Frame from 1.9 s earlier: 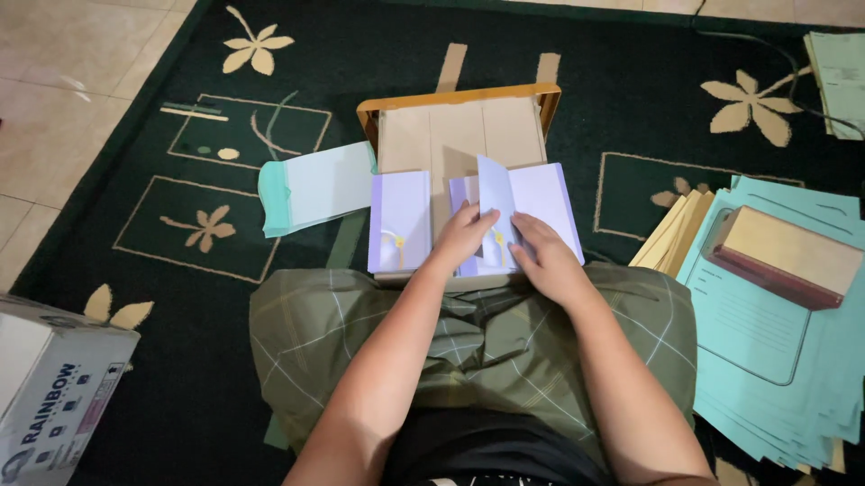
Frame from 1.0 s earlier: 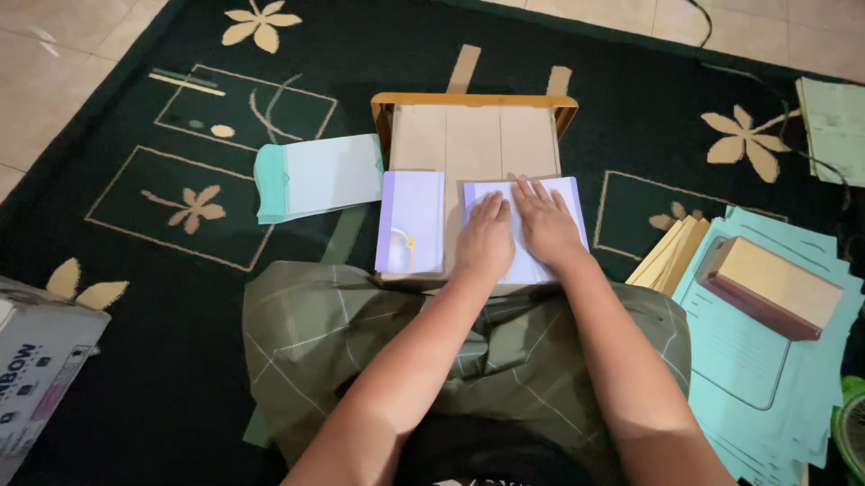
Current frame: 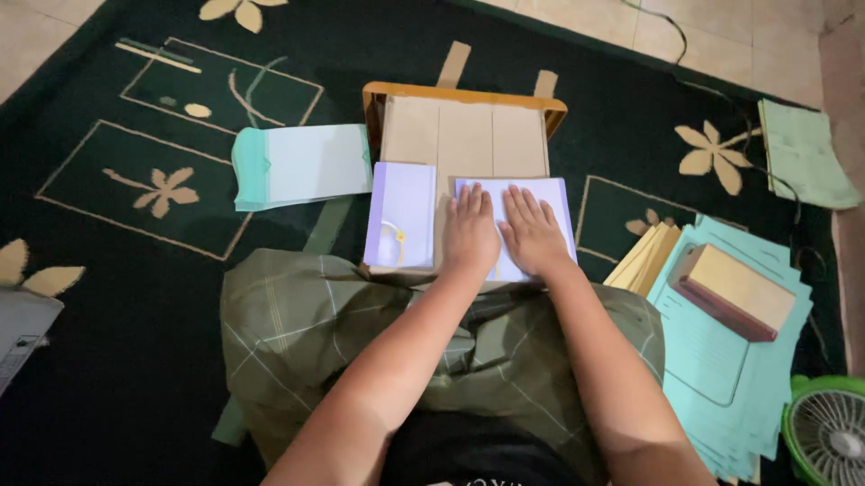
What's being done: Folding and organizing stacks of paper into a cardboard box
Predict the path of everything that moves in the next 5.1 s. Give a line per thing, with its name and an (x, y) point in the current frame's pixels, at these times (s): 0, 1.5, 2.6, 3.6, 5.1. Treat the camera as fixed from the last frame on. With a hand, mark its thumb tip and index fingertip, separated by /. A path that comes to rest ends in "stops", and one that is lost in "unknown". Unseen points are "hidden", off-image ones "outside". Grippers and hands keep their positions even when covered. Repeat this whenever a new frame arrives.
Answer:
lavender printed paper sheet: (477, 229) (479, 228) (490, 221) (404, 212) (401, 215)
left hand: (488, 223)/(485, 195) (481, 219)/(484, 197) (516, 265)/(520, 250) (414, 262)/(427, 229) (518, 212)/(515, 209)
right hand: (501, 223)/(506, 195) (523, 208)/(543, 187) (551, 237)/(574, 212) (554, 240)/(573, 218) (566, 228)/(527, 227)

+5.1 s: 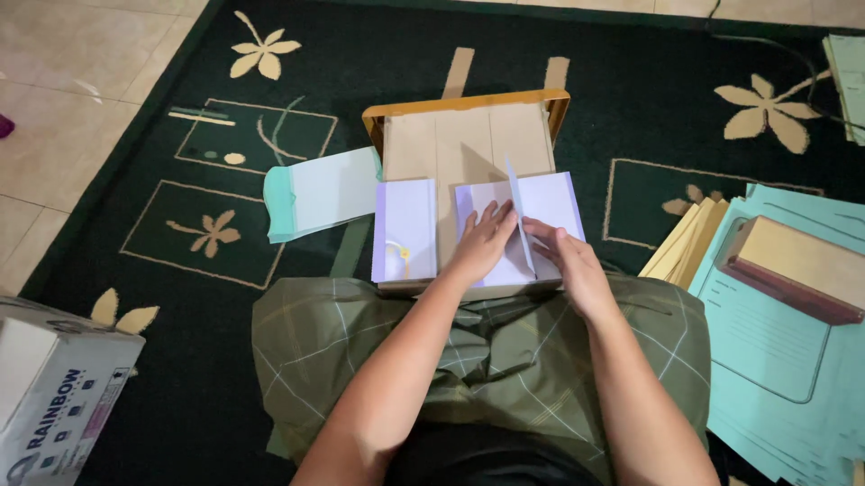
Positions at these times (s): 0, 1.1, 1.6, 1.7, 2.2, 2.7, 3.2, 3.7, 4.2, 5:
lavender printed paper sheet: (506, 227) (488, 233) (487, 235) (487, 235) (490, 234) (491, 235) (488, 236) (488, 233) (485, 232) (481, 222)
left hand: (516, 214)/(520, 210) (498, 229)/(504, 191) (503, 235)/(490, 202) (503, 236)/(490, 202) (500, 234)/(485, 200) (493, 233)/(483, 201) (490, 232)/(483, 202) (491, 230)/(485, 199) (540, 289)/(537, 267) (500, 248)/(512, 218)
right hand: (560, 226)/(524, 229) (522, 257)/(519, 224) (514, 216)/(503, 189) (509, 208)/(500, 180) (520, 243)/(513, 213) (530, 210)/(550, 184) (516, 174)/(539, 146) (528, 249)/(543, 212) (643, 231)/(608, 219) (643, 232)/(602, 223)

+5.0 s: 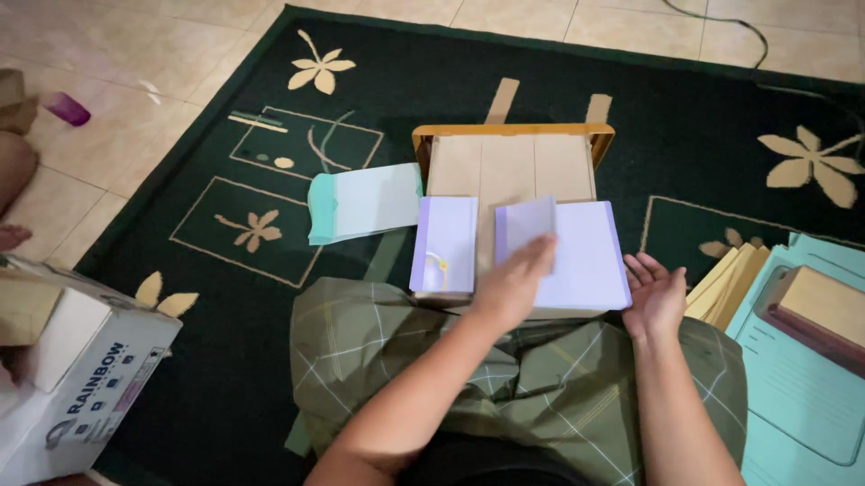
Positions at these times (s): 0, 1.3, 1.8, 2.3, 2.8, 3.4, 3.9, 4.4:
lavender printed paper sheet: (524, 243) (445, 244) stops
lavender printed paper sheet: hidden (566, 254) (557, 251) (552, 251) (542, 253) (527, 255) stops
left hand: (542, 269)/(557, 241) (573, 276)/(575, 243) (572, 268)/(570, 243) (554, 238)/(554, 234) (559, 248)/(554, 239) (536, 253)/(542, 226) (531, 253)/(532, 226) (530, 253)/(530, 229)
right hand: (684, 269)/(641, 256) (600, 278)/(630, 260) (606, 280)/(592, 261) (582, 284)/(570, 265) (615, 293)/(649, 250) (573, 297)/(559, 267) (557, 236)/(546, 209) (542, 226)/(548, 198)

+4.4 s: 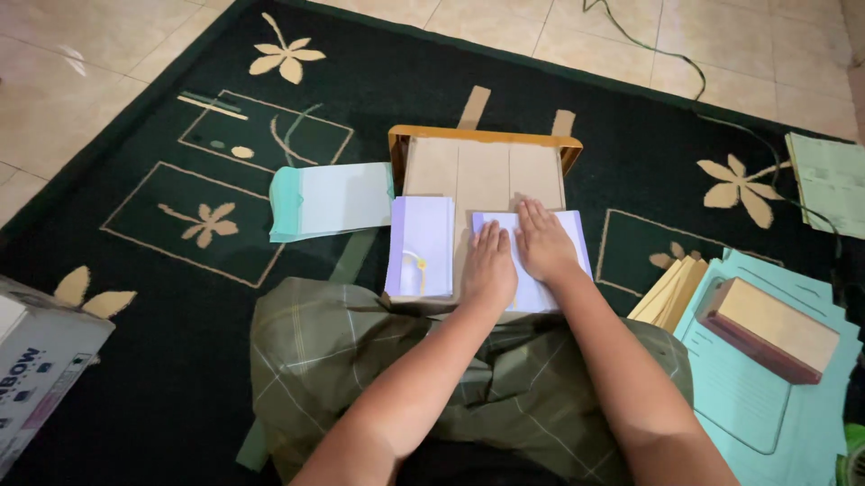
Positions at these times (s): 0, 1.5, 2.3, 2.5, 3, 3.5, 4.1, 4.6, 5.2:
lavender printed paper sheet: (497, 261) (501, 259) (507, 255) (497, 246) (435, 197) (422, 246) stops
left hand: (504, 258)/(504, 233) (528, 266)/(526, 247) (551, 309)/(538, 286) (530, 284)/(541, 264) (448, 259)/(468, 232) (518, 287)/(529, 244) (719, 337)/(721, 301) (550, 288)/(545, 253) (540, 280)/(542, 256)
right hand: (516, 231)/(521, 205) (603, 253)/(616, 228) (625, 252)/(608, 234) (615, 253)/(603, 235) (611, 252)/(595, 234) (603, 253)/(587, 239) (617, 250)/(594, 237) (600, 254)/(599, 244) (575, 276)/(567, 257)

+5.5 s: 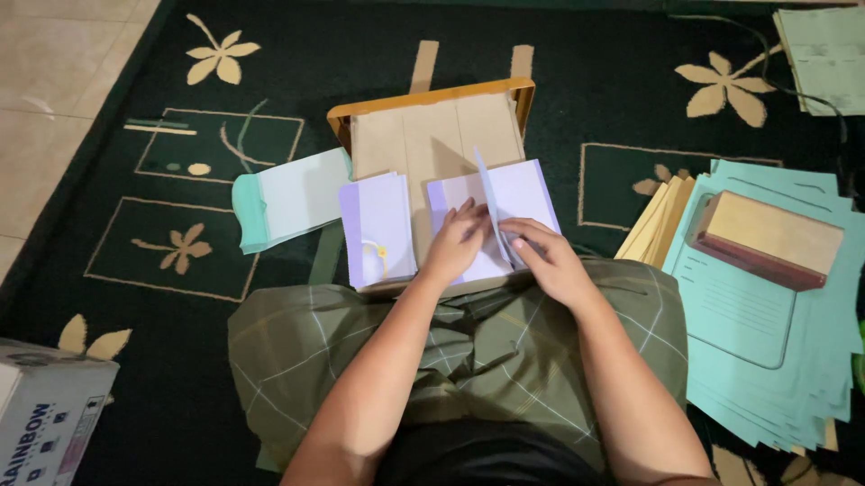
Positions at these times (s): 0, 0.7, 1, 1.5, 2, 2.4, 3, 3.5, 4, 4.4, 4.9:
lavender printed paper sheet: (481, 220) (469, 223) (460, 227) (457, 232) (458, 230) (462, 229) (463, 228) (463, 228) (382, 224) stops
left hand: (495, 219)/(498, 221) (463, 230)/(448, 186) (472, 221)/(467, 189) (463, 227)/(463, 194) (463, 226)/(459, 194) (466, 226)/(461, 194) (494, 241)/(500, 215) (500, 264)/(509, 237) (397, 254)/(415, 228) (420, 274)/(417, 243) (510, 238)/(501, 200)
right hand: (514, 240)/(498, 228) (503, 248)/(493, 222) (514, 249)/(491, 223) (500, 225)/(485, 197) (501, 218)/(480, 189) (497, 213)/(477, 187) (518, 215)/(538, 182) (545, 203)/(547, 182) (528, 207)/(528, 194) stops

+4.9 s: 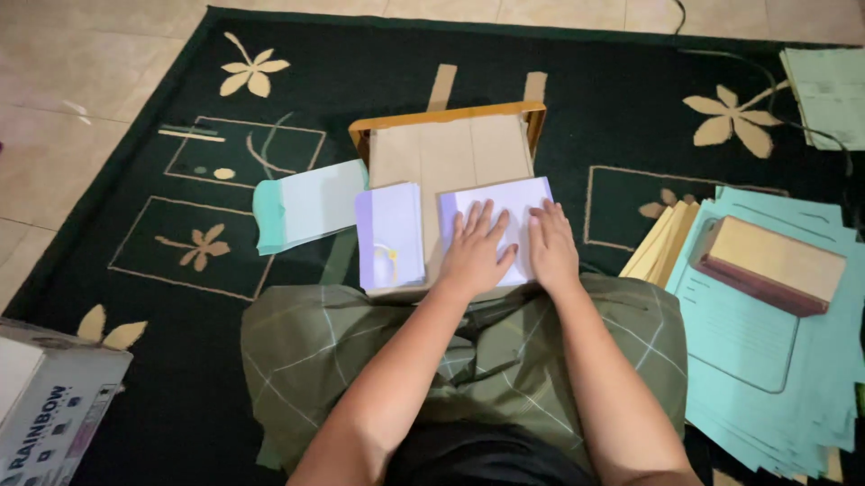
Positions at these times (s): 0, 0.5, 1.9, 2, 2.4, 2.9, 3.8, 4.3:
lavender printed paper sheet: (497, 234) (502, 230) (468, 238) (468, 240) (468, 238) (467, 239) (469, 236) (472, 230)
left hand: (514, 248)/(506, 212) (516, 252)/(506, 216) (483, 243)/(487, 214) (481, 244)/(483, 214) (478, 241)/(478, 210) (477, 241)/(477, 210) (518, 293)/(519, 268) (499, 262)/(517, 241)
right hand: (533, 220)/(530, 211) (539, 244)/(566, 223) (506, 242)/(492, 211) (500, 223)/(487, 195) (507, 254)/(499, 223) (485, 202)/(498, 170) (557, 219)/(554, 199) (528, 229)/(511, 227)

